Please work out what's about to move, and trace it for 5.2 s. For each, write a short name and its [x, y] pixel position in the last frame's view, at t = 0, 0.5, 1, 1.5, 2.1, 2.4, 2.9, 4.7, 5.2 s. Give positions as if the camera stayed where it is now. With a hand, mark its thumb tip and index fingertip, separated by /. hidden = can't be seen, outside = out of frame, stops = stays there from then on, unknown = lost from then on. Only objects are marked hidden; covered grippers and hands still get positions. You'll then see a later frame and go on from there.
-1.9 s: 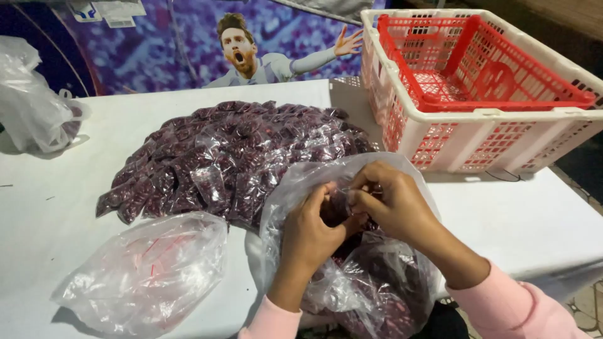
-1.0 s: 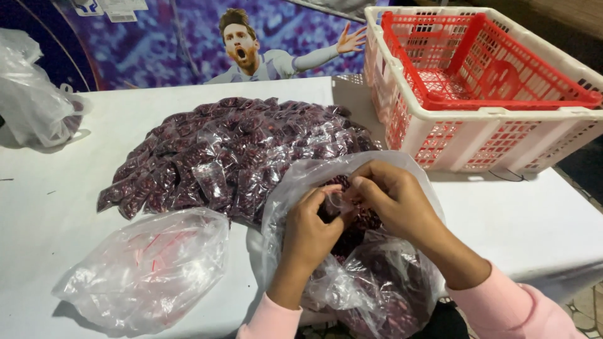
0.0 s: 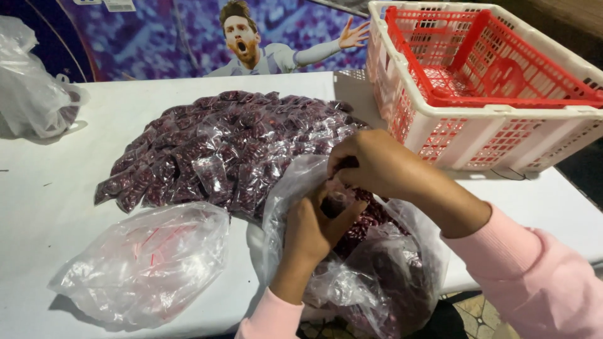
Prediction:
left hand: [370, 202]/[347, 192] [374, 202]/[345, 205] [366, 199]/[347, 198] [358, 205]/[345, 198] [356, 206]/[344, 193] [371, 206]/[349, 194] [364, 199]/[344, 200] [364, 201]/[337, 178] [364, 203]/[337, 180]
right hand: [333, 177]/[326, 168] [339, 186]/[333, 181] [344, 186]/[337, 181] [356, 176]/[352, 174] [357, 194]/[353, 193] [348, 176]/[340, 169] [344, 182]/[336, 181] unknown

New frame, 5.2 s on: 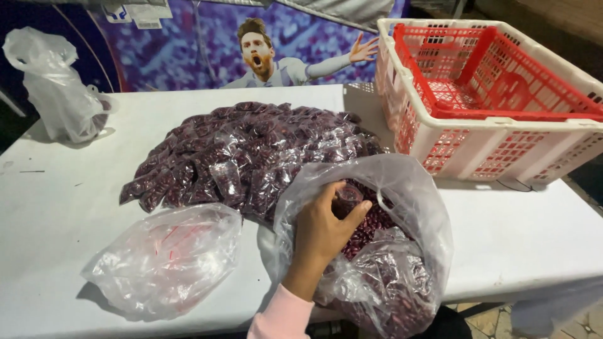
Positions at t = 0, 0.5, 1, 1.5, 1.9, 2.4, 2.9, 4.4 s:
small clear zip bag for red beans: [347, 201] [349, 201] [346, 203] [356, 199] [359, 199] [356, 202] [364, 197] [330, 178]
left hand: [371, 205]/[346, 185] [370, 206]/[346, 186] [359, 213]/[349, 188] [364, 216]/[347, 216] [366, 201]/[353, 196] [368, 212]/[352, 209] [354, 222]/[352, 190] [358, 209]/[349, 204]

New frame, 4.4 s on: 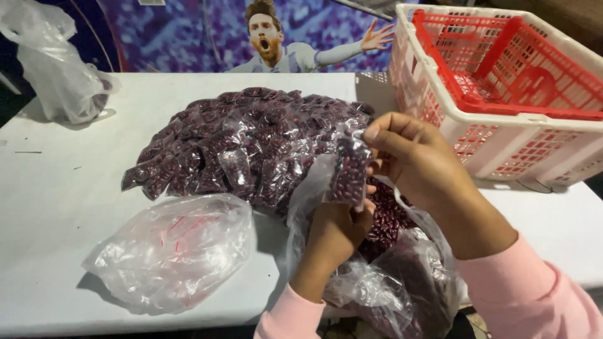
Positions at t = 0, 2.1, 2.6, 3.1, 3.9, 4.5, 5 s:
small clear zip bag for red beans: hidden hidden hidden [256, 245] [374, 242] [388, 245] [388, 256]
left hand: [374, 205]/[364, 199] [186, 232]/[186, 224] [161, 225]/[157, 222] [255, 268]/[246, 268] [351, 243]/[356, 244] [379, 254]/[376, 256] [373, 249]/[374, 252]

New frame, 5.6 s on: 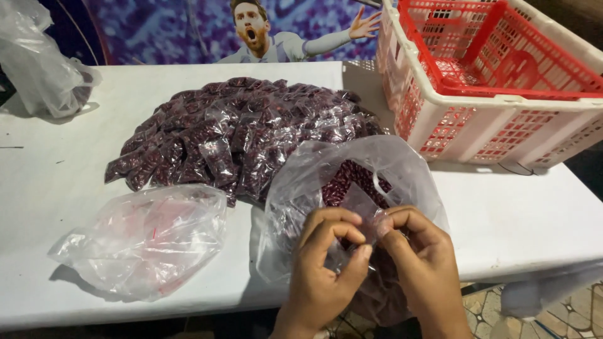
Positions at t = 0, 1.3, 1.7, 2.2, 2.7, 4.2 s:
small clear zip bag for red beans: [363, 211] [343, 195] [340, 194] [343, 192] [342, 191] [341, 186]
left hand: [367, 248]/[358, 237] [367, 213]/[349, 174] [362, 207]/[344, 177] [367, 205]/[346, 179] [367, 206]/[345, 180] [355, 201]/[344, 165]
right hand: [381, 227]/[378, 234] [361, 206]/[353, 195] [359, 198]/[355, 192] [352, 180]/[347, 176] [359, 170]/[350, 173] [352, 174]/[350, 177]

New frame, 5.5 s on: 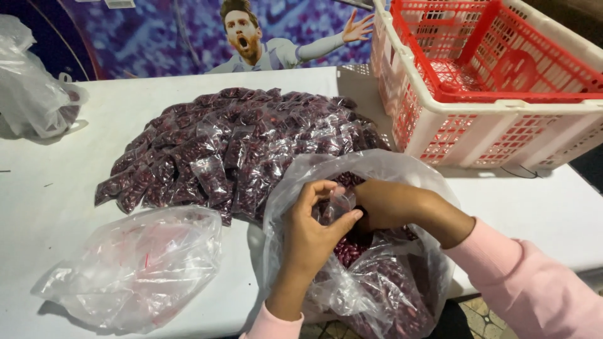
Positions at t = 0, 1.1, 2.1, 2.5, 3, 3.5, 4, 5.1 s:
left hand: [362, 213]/[336, 186] [364, 208]/[339, 192] [366, 217]/[332, 171] [363, 210]/[334, 176] [360, 207]/[337, 183] [357, 204]/[340, 182] [358, 203]/[342, 192] [358, 203]/[345, 194]
right hand: [358, 225]/[354, 218] [345, 185]/[338, 182] [354, 186]/[353, 187] [340, 194]/[341, 190] [349, 212]/[344, 203] [357, 218]/[354, 211] [339, 177]/[331, 169] [350, 172]/[341, 176]

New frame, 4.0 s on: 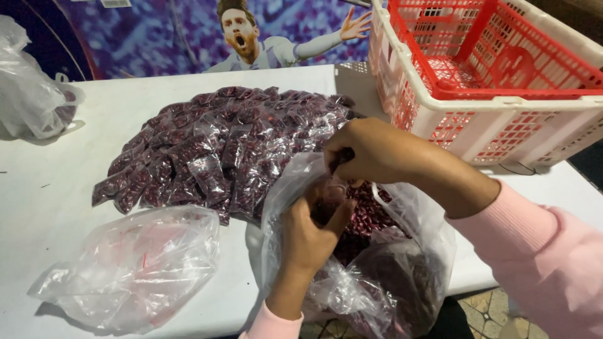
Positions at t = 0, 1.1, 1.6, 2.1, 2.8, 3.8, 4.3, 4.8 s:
right hand: [335, 176]/[328, 168] [347, 172]/[337, 176] [358, 224]/[357, 218] [346, 176]/[338, 171] [338, 176]/[329, 176] [357, 189]/[335, 192] [342, 199]/[339, 193] [349, 191]/[342, 179]

